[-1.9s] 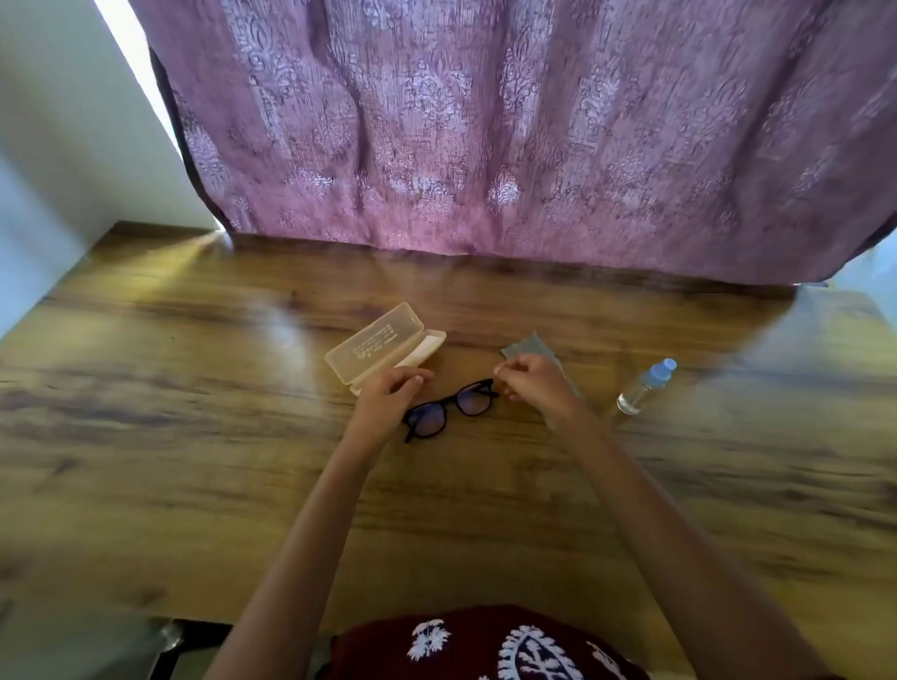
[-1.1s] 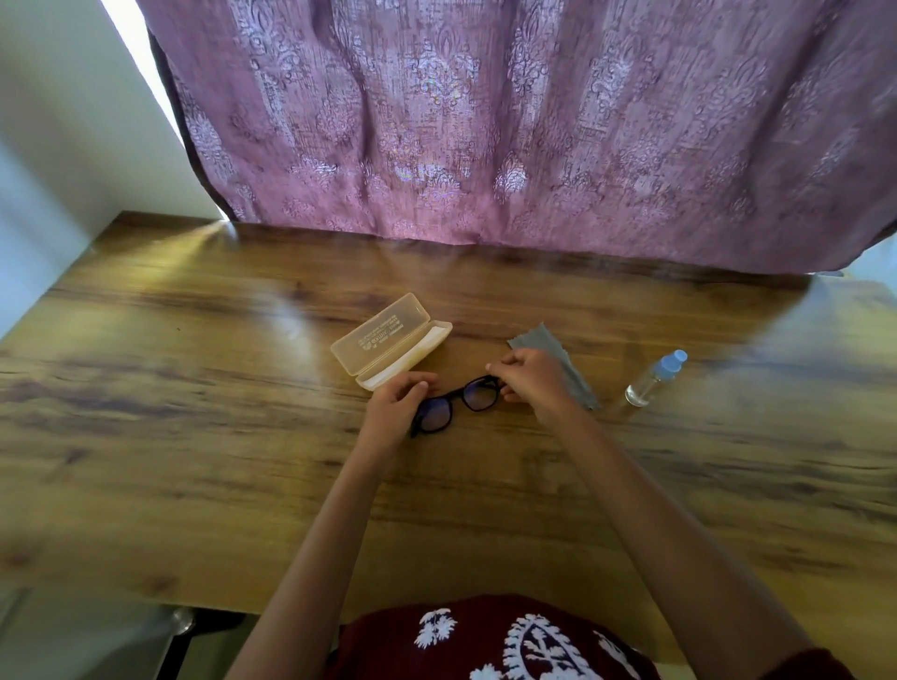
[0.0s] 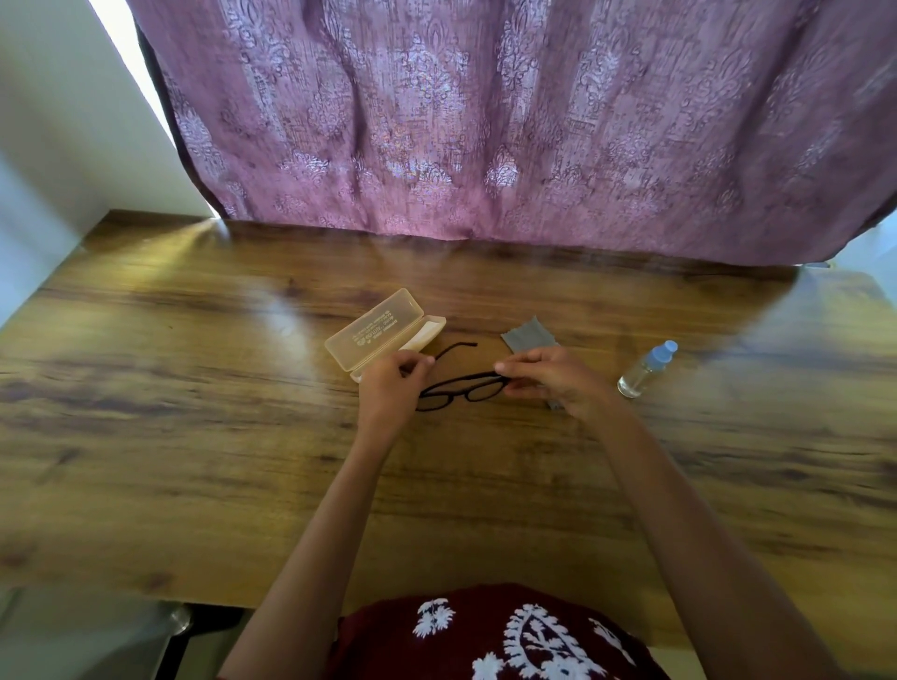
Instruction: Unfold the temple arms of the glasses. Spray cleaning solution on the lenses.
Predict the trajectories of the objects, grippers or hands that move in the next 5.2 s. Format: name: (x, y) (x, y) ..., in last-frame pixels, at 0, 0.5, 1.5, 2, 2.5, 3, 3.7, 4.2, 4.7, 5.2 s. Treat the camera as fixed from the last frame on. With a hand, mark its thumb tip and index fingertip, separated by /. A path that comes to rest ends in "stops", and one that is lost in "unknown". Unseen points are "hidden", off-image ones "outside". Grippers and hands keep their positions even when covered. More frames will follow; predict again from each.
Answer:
black-framed glasses: (460, 393) (458, 380) (473, 357) (495, 330) (511, 334) (519, 293) (506, 273) (494, 221) (490, 216) (474, 214)
small clear spray bottle with blue top: (648, 370) (648, 370) (648, 370) (648, 370) (648, 370) (648, 370) (610, 337) (542, 266) (518, 227) (493, 228)
left hand: (429, 353)/(430, 355) (396, 327)/(398, 336) (394, 319)/(392, 313) (434, 338)/(444, 313) (443, 344)/(452, 324) (440, 309)/(451, 293) (430, 283)/(439, 275) (420, 240)/(425, 228) (422, 231)/(426, 216) (417, 228)/(421, 210)
right hand: (497, 371)/(495, 368) (501, 366)/(497, 364) (516, 314)/(518, 322) (528, 299)/(534, 311) (542, 298)/(546, 308) (642, 328)/(661, 311) (598, 332)/(626, 298) (534, 270)/(534, 229) (500, 244)/(505, 191) (463, 252)/(475, 189)

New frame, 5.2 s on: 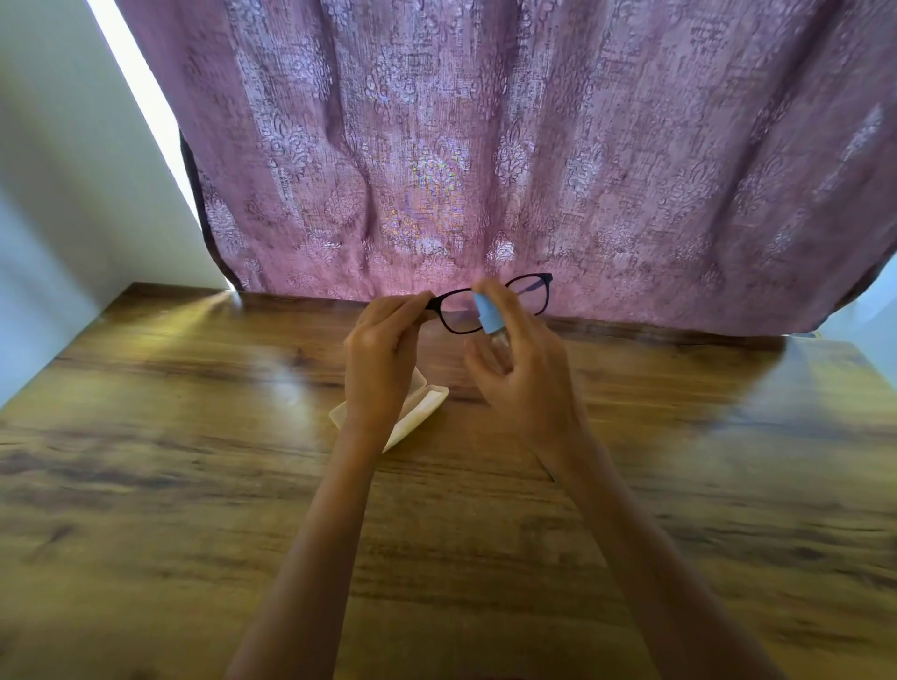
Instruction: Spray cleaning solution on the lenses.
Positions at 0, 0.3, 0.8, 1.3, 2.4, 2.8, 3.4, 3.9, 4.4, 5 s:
black-framed glasses: (476, 301) (478, 302) (475, 304) (504, 294) (477, 301) (503, 298) (505, 301) (490, 306) (493, 311) (494, 313)
small clear spray bottle with blue top: (498, 336) (504, 336) (499, 339) (484, 341) (497, 341) (485, 346) (492, 348) (548, 336) (559, 339) (566, 334)
left hand: (424, 311)/(428, 294) (423, 312)/(427, 296) (422, 313)/(426, 299) (420, 313)/(424, 295) (419, 313)/(423, 296) (418, 316)/(424, 296) (419, 319)/(427, 299) (412, 324)/(418, 300) stops
right hand: (467, 335)/(478, 280) (480, 336)/(486, 280) (483, 347)/(485, 282) (467, 337)/(471, 284) (483, 351)/(481, 285) (467, 345)/(469, 286) (471, 343)/(473, 289) (530, 334)/(533, 279) (537, 345)/(540, 292) (542, 342)/(553, 289)

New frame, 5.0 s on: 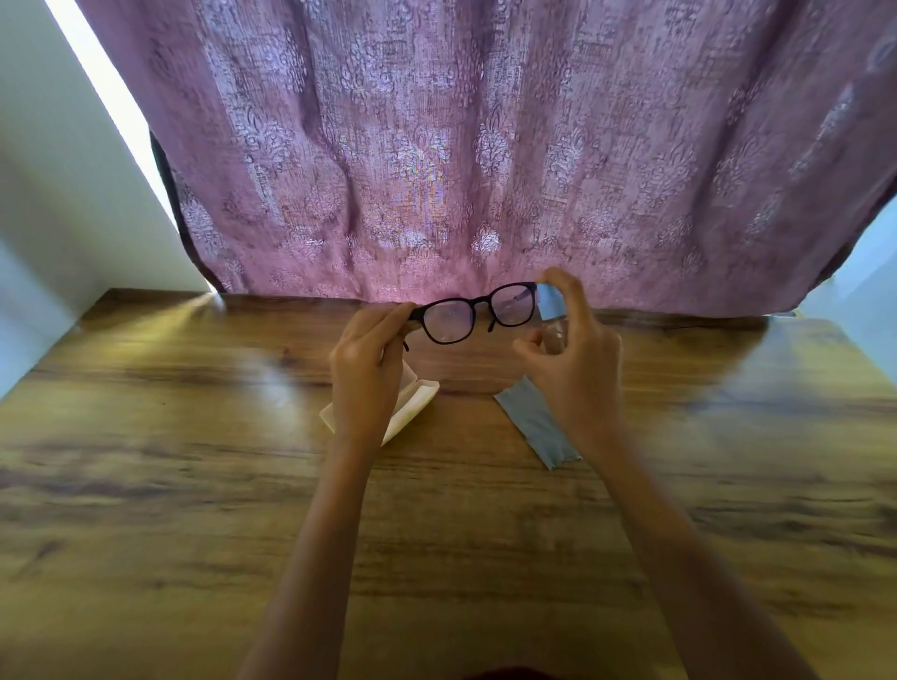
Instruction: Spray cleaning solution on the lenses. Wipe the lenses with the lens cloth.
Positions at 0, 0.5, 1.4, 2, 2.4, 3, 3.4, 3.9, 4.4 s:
black-framed glasses: (481, 304) (488, 314) (502, 355) (504, 361) (499, 367) (497, 371) (510, 382) stops
small clear spray bottle with blue top: (554, 322) (603, 349) (620, 404) (623, 411) stops
grey lens cloth: (537, 422) (537, 422) (537, 422) (537, 422) (537, 417) (528, 445) (511, 426) (513, 425) (505, 428)
left hand: (399, 325)/(405, 303) (407, 335)/(414, 311) (417, 374)/(426, 349) (417, 386)/(427, 357) (420, 391)/(428, 368) (423, 396)/(431, 377) (435, 402)/(440, 384) (454, 389)/(456, 404) (450, 386)/(451, 410)
right hand: (530, 332)/(539, 277) (590, 342)/(606, 308) (602, 405)/(634, 374) (598, 405)/(624, 391) (550, 451)/(553, 443) (538, 418)/(532, 414) (509, 402)/(499, 402) (510, 396)/(506, 394) (496, 401)/(500, 382)

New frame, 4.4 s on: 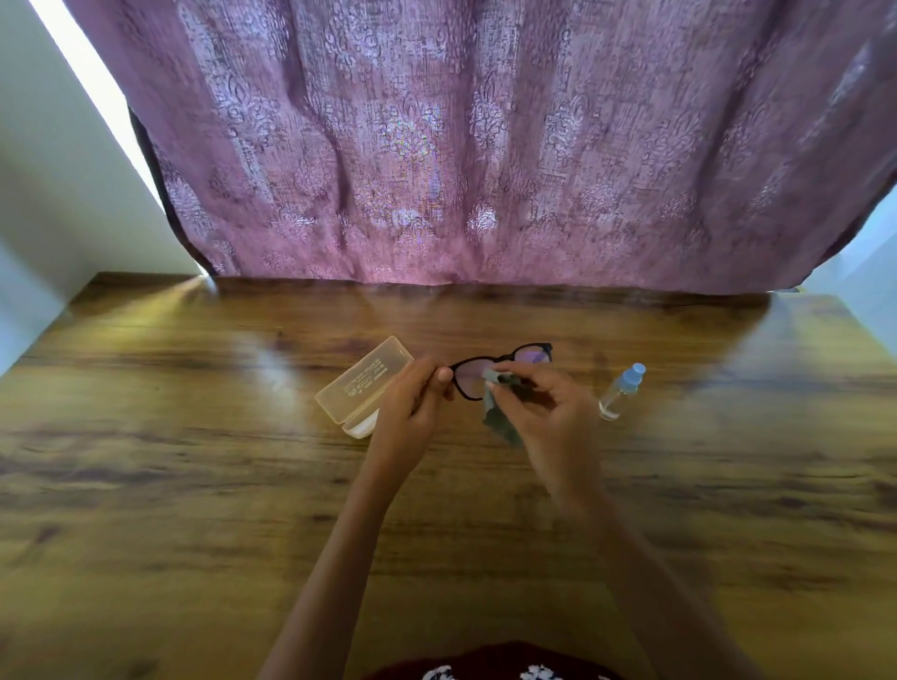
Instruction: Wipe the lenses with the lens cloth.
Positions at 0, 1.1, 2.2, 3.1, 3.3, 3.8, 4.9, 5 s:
black-framed glasses: (503, 360) (493, 345) (479, 335) (482, 335) (485, 330) (477, 331) stops
grey lens cloth: (499, 411) (466, 402) (457, 394) (456, 393) (461, 389) (449, 392) (449, 400) (448, 392)
left hand: (445, 368)/(447, 392) (447, 362)/(462, 370) (433, 353)/(449, 366) (433, 349)/(446, 368) (437, 349)/(454, 363) (431, 350)/(446, 361) stops
right hand: (492, 383)/(496, 363) (476, 371)/(475, 349) (469, 358)/(463, 340) (467, 378)/(462, 355) (470, 353)/(468, 333) (456, 355)/(450, 338) (458, 374)/(450, 354) (458, 363)/(451, 343)

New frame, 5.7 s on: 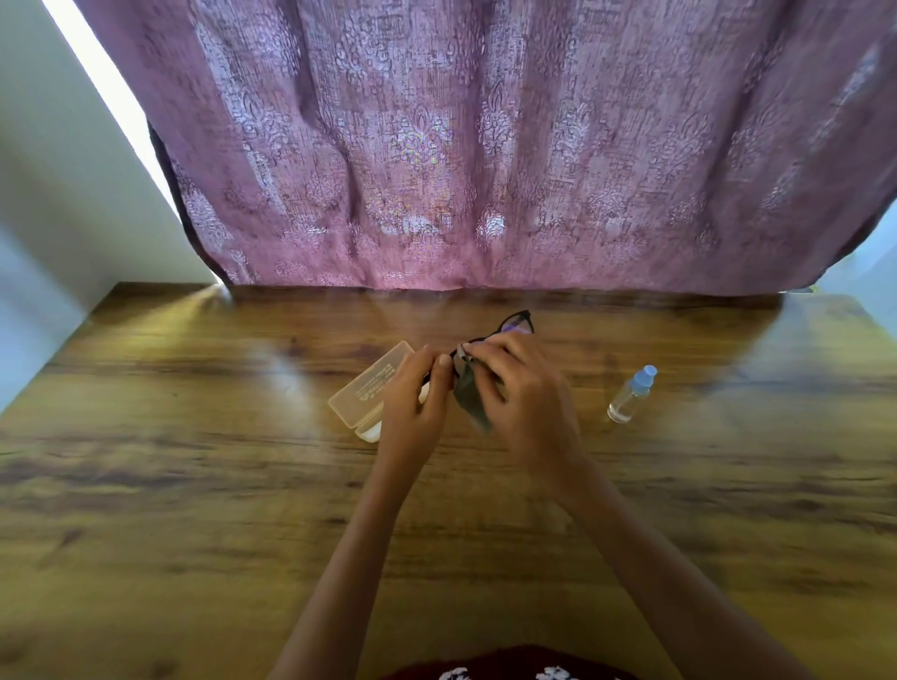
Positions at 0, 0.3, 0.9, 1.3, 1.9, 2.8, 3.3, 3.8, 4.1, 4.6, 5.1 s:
black-framed glasses: (492, 335) (490, 337) (489, 338) (487, 335) (481, 335) (485, 339) (477, 344) (484, 352) (479, 354) (487, 364) (480, 362)
grey lens cloth: (469, 394) (480, 393) (482, 392) (476, 394) (472, 393) (452, 401) (523, 356) (530, 370) (521, 370) (525, 380) (519, 376)
left hand: (447, 353)/(460, 369) (440, 350)/(452, 371) (442, 350)/(455, 368) (438, 352)/(447, 374) (432, 352)/(447, 368) (433, 352)/(451, 364) (423, 356)/(441, 363) (423, 362)/(445, 373) (419, 367)/(443, 370) (478, 356)/(491, 370) (473, 353)/(475, 375)
right hand: (476, 361)/(473, 342) (492, 375)/(489, 352) (495, 371)/(494, 349) (488, 359)/(486, 339) (483, 359)/(482, 340) (461, 373)/(459, 358) (537, 333)/(540, 320) (538, 346)/(537, 337) (539, 343)/(545, 337) (539, 343)/(546, 342) (513, 348)/(518, 333)

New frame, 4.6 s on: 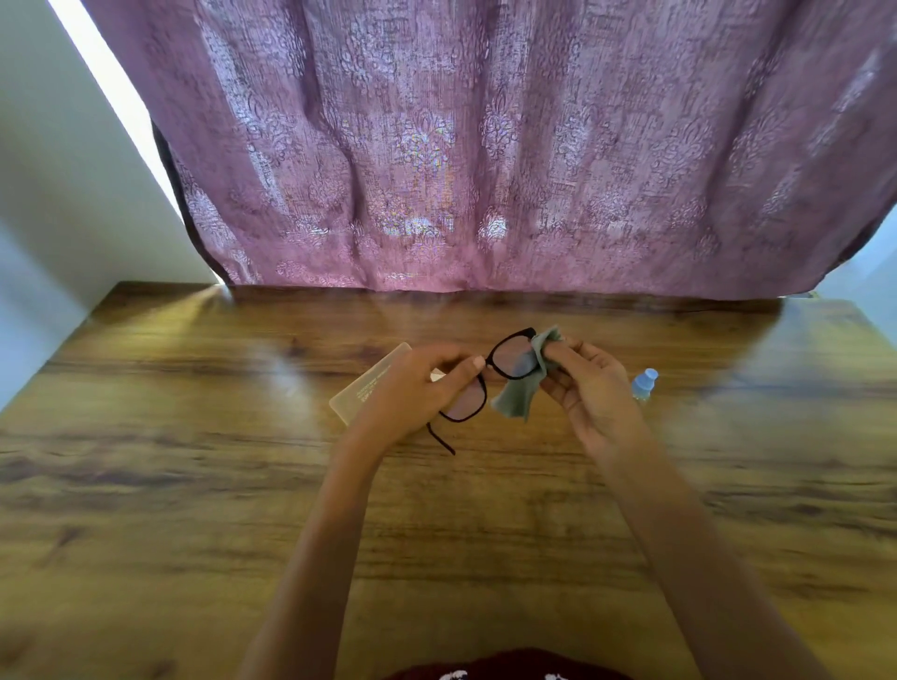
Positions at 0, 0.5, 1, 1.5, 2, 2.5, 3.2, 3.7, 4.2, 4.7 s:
black-framed glasses: (489, 366) (482, 364) (478, 358) (477, 361) (469, 354) stops
grey lens cloth: (527, 383) (521, 378) (492, 373) (505, 385) (497, 398) (498, 389) (493, 384) (482, 393) (474, 388) (482, 390)
left hand: (480, 359)/(493, 372) (476, 355)/(477, 378) (470, 351)/(467, 378) (469, 352)/(458, 378) (460, 342)/(449, 369) (459, 342)/(448, 367) (458, 347)/(455, 367) (461, 346)/(454, 368) (457, 346)/(451, 368) (461, 346)/(459, 367)
right hand: (541, 346)/(548, 345) (515, 351)/(521, 336) (491, 366)/(490, 356) (499, 375)/(492, 367) (508, 367)/(503, 354) (507, 359)/(509, 350) (480, 363)/(479, 353) (486, 366)/(483, 356) (482, 358)/(482, 358) (487, 366)/(486, 357)

